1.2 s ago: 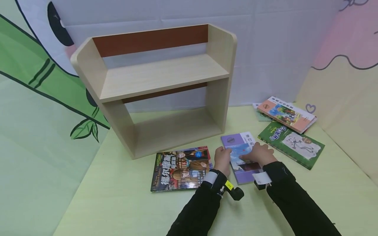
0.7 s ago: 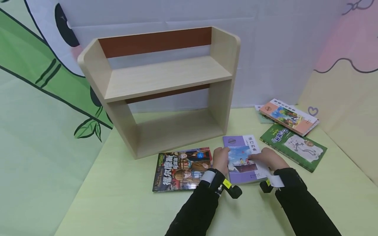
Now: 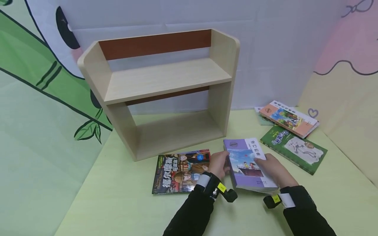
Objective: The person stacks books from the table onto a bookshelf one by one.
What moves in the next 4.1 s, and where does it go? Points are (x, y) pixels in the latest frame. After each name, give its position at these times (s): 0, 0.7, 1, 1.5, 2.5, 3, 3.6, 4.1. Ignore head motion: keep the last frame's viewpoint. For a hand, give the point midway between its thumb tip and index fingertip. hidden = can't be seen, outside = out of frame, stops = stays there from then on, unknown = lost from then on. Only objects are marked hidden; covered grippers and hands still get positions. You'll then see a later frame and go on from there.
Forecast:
purple and white book with sky illustration: (249, 165) (243, 164) (236, 168) (226, 168) (222, 184) (201, 163) (192, 141) (180, 105)
left hand: (224, 153) (221, 149) (222, 152) (208, 153) (197, 174) (173, 168) (162, 143) (144, 102)
right hand: (252, 158) (249, 154) (244, 154) (233, 152) (213, 166) (223, 151) (214, 129) (202, 95)

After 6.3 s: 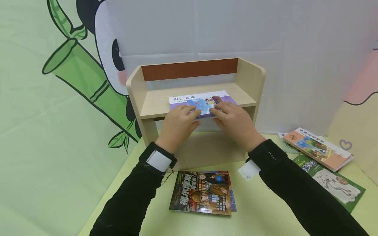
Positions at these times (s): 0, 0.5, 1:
left hand: (194, 116) (194, 113) (191, 108)

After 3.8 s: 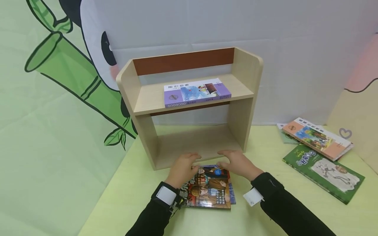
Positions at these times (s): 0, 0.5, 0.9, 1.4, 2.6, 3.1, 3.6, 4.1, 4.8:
dark detective cartoon book: (202, 187) (203, 187) (203, 187) (204, 187) (218, 191) (225, 195) (224, 198) (221, 194) (208, 165)
left hand: (195, 161) (198, 177) (199, 181) (201, 182) (203, 178) (201, 159) (208, 175) (201, 174) (183, 159)
right hand: (212, 158) (206, 176) (205, 179) (207, 179) (220, 176) (229, 184) (230, 188) (232, 178) (228, 160)

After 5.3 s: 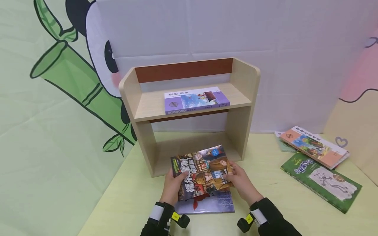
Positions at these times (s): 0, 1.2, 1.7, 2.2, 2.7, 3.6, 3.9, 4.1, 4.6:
dark detective cartoon book: (202, 172) (200, 170) (200, 167) (198, 162) (198, 161) (197, 156) stops
right hand: (219, 168) (213, 171) (212, 168) (212, 167) (214, 166) (212, 165) stops

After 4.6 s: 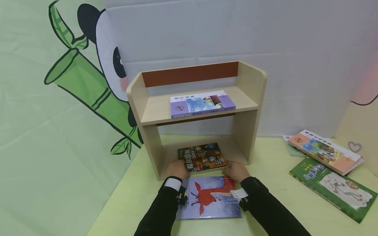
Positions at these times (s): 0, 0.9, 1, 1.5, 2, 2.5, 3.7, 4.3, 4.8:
lavender book with red deer: (210, 197) (212, 198) (212, 199) (236, 205) (243, 204) (243, 204) (249, 207) (252, 209) (257, 215)
left hand: (181, 170) (198, 208) (199, 208) (210, 202) (211, 190) (215, 186) (221, 187) (217, 175) (227, 181)
right hand: (218, 166) (211, 186) (212, 186) (243, 201) (255, 208) (260, 193) (254, 189) (256, 189) (248, 195)

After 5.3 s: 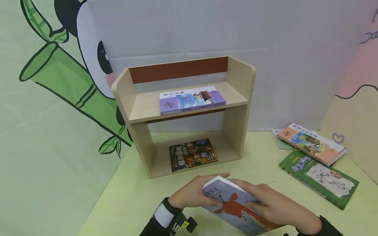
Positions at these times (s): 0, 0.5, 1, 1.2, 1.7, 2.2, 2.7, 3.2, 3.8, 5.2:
lavender book with red deer: (242, 208) (232, 190) (221, 171) (216, 170) (203, 168) (198, 168) (195, 153) stops
left hand: (220, 192) (207, 184) (199, 171) (196, 171) (184, 171) (181, 171) (174, 156) (170, 157) (172, 158) (181, 166)
right hand: (229, 192) (247, 165) (236, 164) (227, 165) (210, 165) (205, 165) (203, 151) (201, 151) (202, 154) (201, 163)

